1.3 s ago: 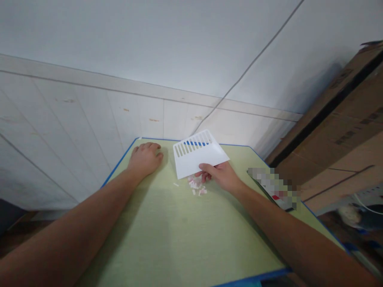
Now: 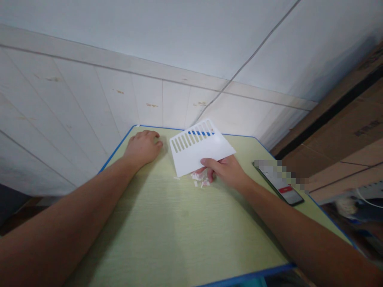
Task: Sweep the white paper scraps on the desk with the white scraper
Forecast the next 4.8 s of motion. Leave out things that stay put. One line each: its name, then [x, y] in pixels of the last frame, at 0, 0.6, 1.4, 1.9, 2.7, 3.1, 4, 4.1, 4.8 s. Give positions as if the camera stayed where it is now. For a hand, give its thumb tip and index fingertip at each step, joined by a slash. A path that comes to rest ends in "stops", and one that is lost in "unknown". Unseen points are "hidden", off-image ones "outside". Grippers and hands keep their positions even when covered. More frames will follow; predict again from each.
white slotted plastic scraper: [200, 148] [209, 148] [220, 162] [229, 185] [218, 191] [232, 212] [233, 221] [243, 213] [222, 174]
right hand: [199, 161]/[202, 163] [208, 160]/[210, 161] [216, 173]/[219, 184] [225, 202]/[222, 220] [215, 210]/[216, 228] [228, 232]/[231, 255] [232, 245]/[239, 281] [241, 229]/[248, 255] [218, 187]/[216, 201]

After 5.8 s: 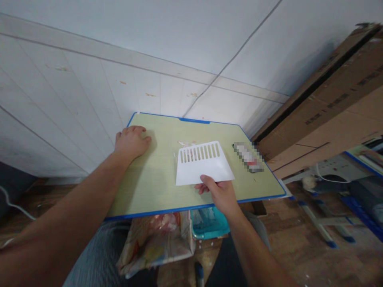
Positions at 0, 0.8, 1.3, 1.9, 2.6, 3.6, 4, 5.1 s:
white slotted plastic scraper: [202, 163] [202, 177] [203, 178] [183, 157] [181, 164] [205, 171] [209, 154] [201, 159]
right hand: [199, 177]/[199, 186] [203, 187]/[204, 198] [204, 189]/[206, 200] [180, 170]/[181, 179] [179, 177]/[182, 187] [205, 180]/[208, 188] [204, 163]/[205, 171] [199, 171]/[200, 180]

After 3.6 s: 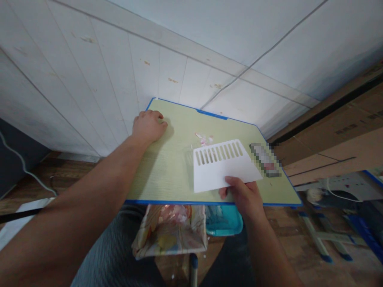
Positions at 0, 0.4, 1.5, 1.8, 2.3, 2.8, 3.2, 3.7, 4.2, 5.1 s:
white slotted plastic scraper: [223, 166] [229, 149] [221, 153] [220, 157] [212, 164] [217, 166] [226, 165] [225, 170] [224, 169] [228, 138]
right hand: [223, 176]/[225, 184] [223, 158]/[222, 167] [218, 165]/[217, 174] [217, 170]/[215, 181] [211, 174]/[210, 187] [214, 179]/[215, 190] [223, 177]/[222, 189] [222, 181]/[223, 193] [219, 182]/[221, 194] [228, 143]/[225, 149]

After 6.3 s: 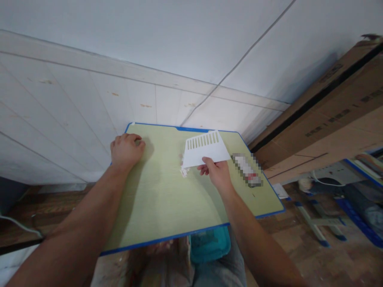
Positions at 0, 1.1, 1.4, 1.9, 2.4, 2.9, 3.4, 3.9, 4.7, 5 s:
white slotted plastic scraper: [205, 149] [221, 162] [225, 163] [229, 169] [228, 180] [232, 186] [231, 187] [231, 191] [229, 195] [232, 187]
square white paper scrap: hidden [196, 175] [200, 174] [201, 186] [202, 200] [204, 206] [205, 209] [210, 222] hidden hidden
right hand: [202, 159]/[201, 163] [216, 170]/[215, 174] [218, 170]/[217, 175] [225, 179]/[224, 187] [227, 191]/[227, 199] [231, 197]/[230, 206] [231, 199]/[231, 208] [232, 203]/[234, 214] [230, 204]/[233, 210] [231, 194]/[233, 201]

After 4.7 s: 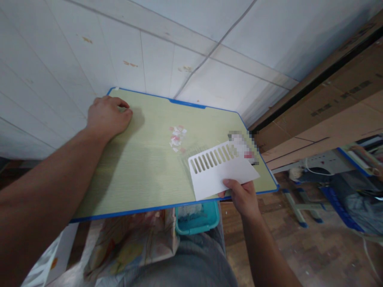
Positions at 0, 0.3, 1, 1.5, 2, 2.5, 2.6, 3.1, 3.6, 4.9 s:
white slotted plastic scraper: [220, 171] [224, 162] [213, 142] [206, 149] [201, 164] [197, 170] [197, 172] [221, 154] [205, 139] [202, 155]
pinkish paper scrap: [183, 151] [183, 151] [180, 154] [171, 168] [165, 191] [167, 203] [167, 205] hidden hidden hidden
small white paper scrap: hidden hidden hidden hidden hidden hidden hidden [175, 150] [173, 153] [170, 179]
right hand: [221, 179]/[223, 185] [223, 170]/[224, 177] [207, 151]/[207, 159] [199, 159]/[199, 170] [198, 174]/[198, 185] [193, 183]/[195, 195] [194, 183]/[197, 194] [214, 163]/[215, 170] [199, 148]/[199, 155] [200, 166]/[201, 178]

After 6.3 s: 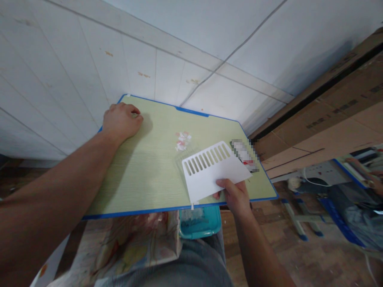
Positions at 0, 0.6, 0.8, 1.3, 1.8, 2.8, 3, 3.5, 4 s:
white slotted plastic scraper: [213, 172] [220, 171] [222, 171] [225, 151] [222, 151] [213, 162] [219, 162] [215, 167] [206, 172]
right hand: [216, 181]/[219, 181] [222, 181]/[224, 182] [225, 177]/[227, 179] [217, 158]/[214, 168] [214, 159]/[212, 171] [207, 171]/[207, 184] [213, 169]/[211, 183] [207, 176]/[208, 189] [201, 182]/[202, 195]

